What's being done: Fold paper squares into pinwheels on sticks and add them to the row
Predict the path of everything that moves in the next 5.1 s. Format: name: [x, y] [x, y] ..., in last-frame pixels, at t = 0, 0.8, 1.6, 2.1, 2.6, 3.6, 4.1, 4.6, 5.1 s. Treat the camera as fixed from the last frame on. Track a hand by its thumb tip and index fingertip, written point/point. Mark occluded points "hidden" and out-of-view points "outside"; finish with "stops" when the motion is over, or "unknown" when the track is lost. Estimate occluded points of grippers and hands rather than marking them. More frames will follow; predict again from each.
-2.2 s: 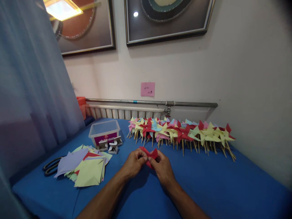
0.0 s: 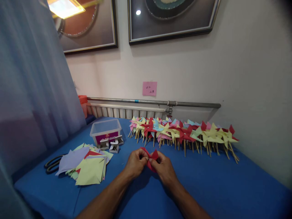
thin wooden stick: hidden hidden hidden hidden hidden hidden hidden [111, 117] [133, 141]
left hand: [147, 158]/[147, 159] [149, 158]/[146, 159] [150, 159]/[149, 159] [138, 151]/[139, 153] [121, 144]/[123, 144] [124, 137]/[126, 137] unknown
right hand: [149, 158]/[150, 159] [149, 157]/[151, 153] [148, 157]/[148, 156] [154, 153]/[156, 152] unknown

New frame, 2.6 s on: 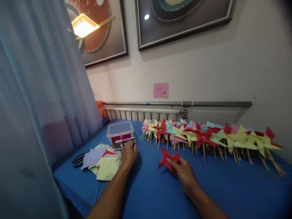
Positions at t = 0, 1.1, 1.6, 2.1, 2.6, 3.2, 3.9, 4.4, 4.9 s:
thin wooden stick: hidden hidden hidden [124, 120] [146, 143] [149, 148] [160, 161] stops
left hand: [134, 145]/[136, 145] [137, 139]/[139, 139] unknown

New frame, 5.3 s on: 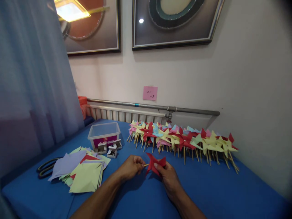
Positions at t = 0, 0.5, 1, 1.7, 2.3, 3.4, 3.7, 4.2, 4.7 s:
red paper pinwheel: [155, 164] [155, 165] [156, 165] [157, 164] [157, 164] [157, 163] [158, 162] [162, 159] [147, 144]
thin wooden stick: [145, 165] [145, 166] [146, 167] [147, 167] [147, 167] [149, 168] [149, 169] [152, 170] [144, 157]
left hand: [143, 167]/[145, 168] [144, 168]/[145, 168] [146, 167]/[146, 169] [148, 167]/[147, 169] [150, 167]/[146, 169] [150, 168]/[147, 170] [150, 170]/[148, 171] [146, 173]/[146, 176] [143, 162]/[143, 165]
right hand: [153, 162]/[154, 162] [153, 163]/[154, 162] [154, 162]/[155, 162] [154, 161]/[154, 161] [155, 161]/[156, 161] [156, 160]/[158, 160] [157, 160]/[159, 160] [161, 157]/[163, 156] [156, 158]/[155, 163]

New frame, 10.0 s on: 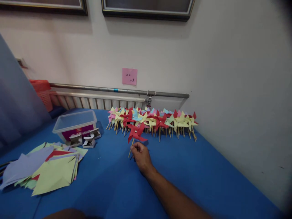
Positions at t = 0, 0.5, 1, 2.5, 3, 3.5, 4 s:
red paper pinwheel: [136, 132] [136, 132] [148, 127] [196, 121] stops
thin wooden stick: [131, 148] [132, 147] [144, 139] [195, 133] [193, 133] [196, 132] [196, 134]
right hand: [131, 145]/[132, 149] [131, 145]/[132, 149] [141, 142]/[142, 145] [192, 133]/[190, 135] [189, 133]/[187, 135] [190, 133]/[189, 134] [133, 142]/[133, 148]

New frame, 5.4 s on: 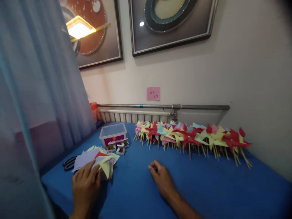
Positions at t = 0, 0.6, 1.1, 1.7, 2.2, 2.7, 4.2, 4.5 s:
pale yellow paper square: [104, 165] [156, 158] [157, 159] [158, 161] [160, 162] [159, 161] [157, 161] [156, 161]
left hand: [99, 168]/[100, 164] [155, 151]/[157, 156] [153, 151]/[154, 155] [154, 154]/[150, 155] [151, 161]/[156, 160] [151, 158]/[157, 158] [155, 158]/[151, 160] [154, 159]/[151, 160]
right hand: [149, 165]/[150, 171] [163, 151]/[159, 153] [160, 155]/[162, 154] [156, 157]/[155, 156] [158, 155]/[156, 157] unknown

